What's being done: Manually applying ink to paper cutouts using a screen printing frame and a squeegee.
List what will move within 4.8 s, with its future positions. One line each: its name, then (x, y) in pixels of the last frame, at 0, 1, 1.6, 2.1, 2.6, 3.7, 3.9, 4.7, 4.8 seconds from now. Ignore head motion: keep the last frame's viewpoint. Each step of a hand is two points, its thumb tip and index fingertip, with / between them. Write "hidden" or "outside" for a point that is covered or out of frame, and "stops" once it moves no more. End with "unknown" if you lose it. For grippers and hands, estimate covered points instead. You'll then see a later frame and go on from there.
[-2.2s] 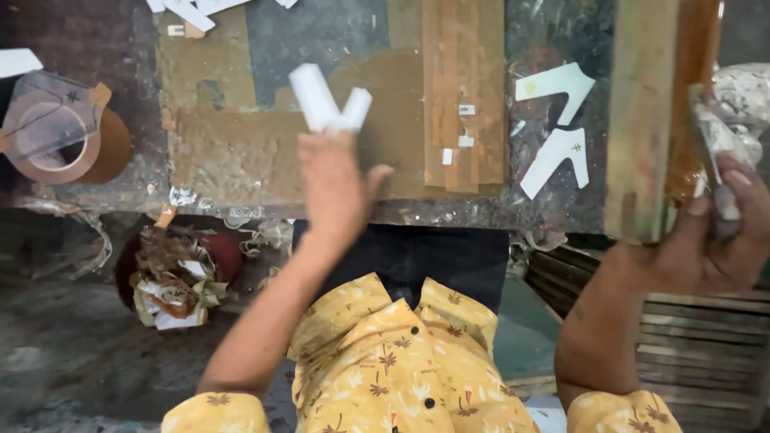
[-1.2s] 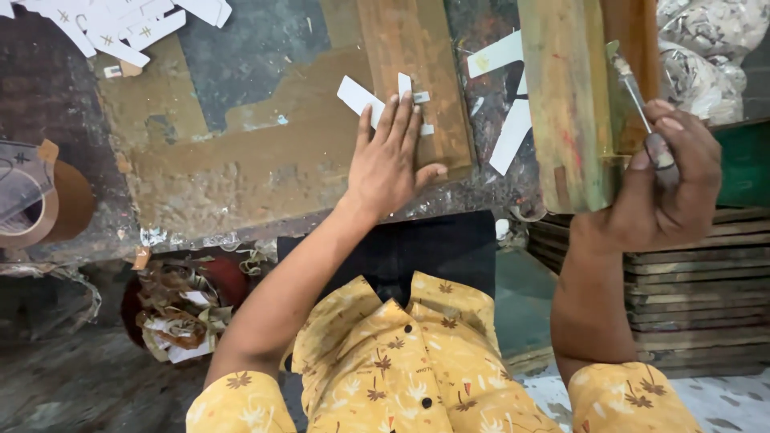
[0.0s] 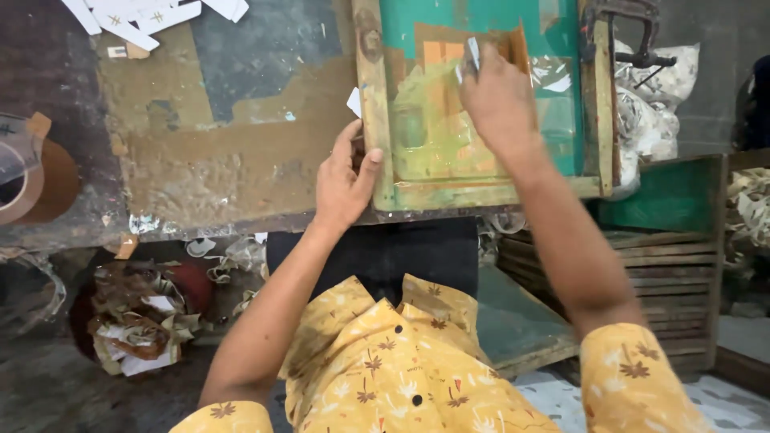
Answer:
wooden screen printing frame with green mesh: (484, 72) (469, 53) (478, 83) stops
small squeegee: (469, 58) (465, 94) (451, 89) (438, 91) (469, 139) (482, 125) (515, 153) (470, 67) (451, 97)
right hand: (471, 74)/(480, 72) (458, 100)/(468, 105) (446, 100)/(459, 100) (429, 107)/(445, 112) (473, 154)/(466, 135) (521, 151)/(485, 129) (523, 173)/(516, 146) (469, 71)/(473, 79) (465, 113)/(452, 92)

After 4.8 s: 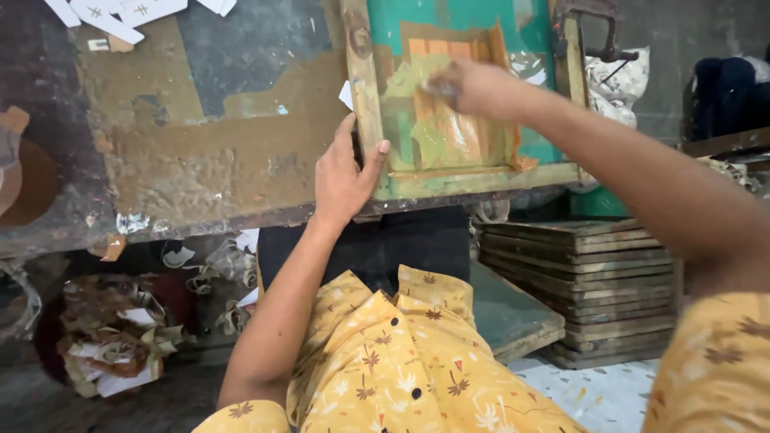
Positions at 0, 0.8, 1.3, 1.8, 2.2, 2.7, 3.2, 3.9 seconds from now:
small squeegee: (438, 88) (466, 148) (472, 150) (461, 150) (487, 161) (493, 167) (506, 161) (437, 132)
left hand: (386, 144)/(349, 113) (386, 143)/(349, 113) (387, 142)/(350, 112) (387, 144)/(352, 113) (391, 144)/(356, 111) (389, 144)/(355, 113) (383, 143)/(355, 113) (375, 165)/(351, 133)
right hand: (453, 103)/(437, 84) (472, 168)/(457, 142) (485, 174)/(467, 152) (500, 160)/(461, 163) (508, 192)/(491, 161) (519, 194)/(501, 170) (540, 184)/(518, 167) (454, 150)/(437, 130)

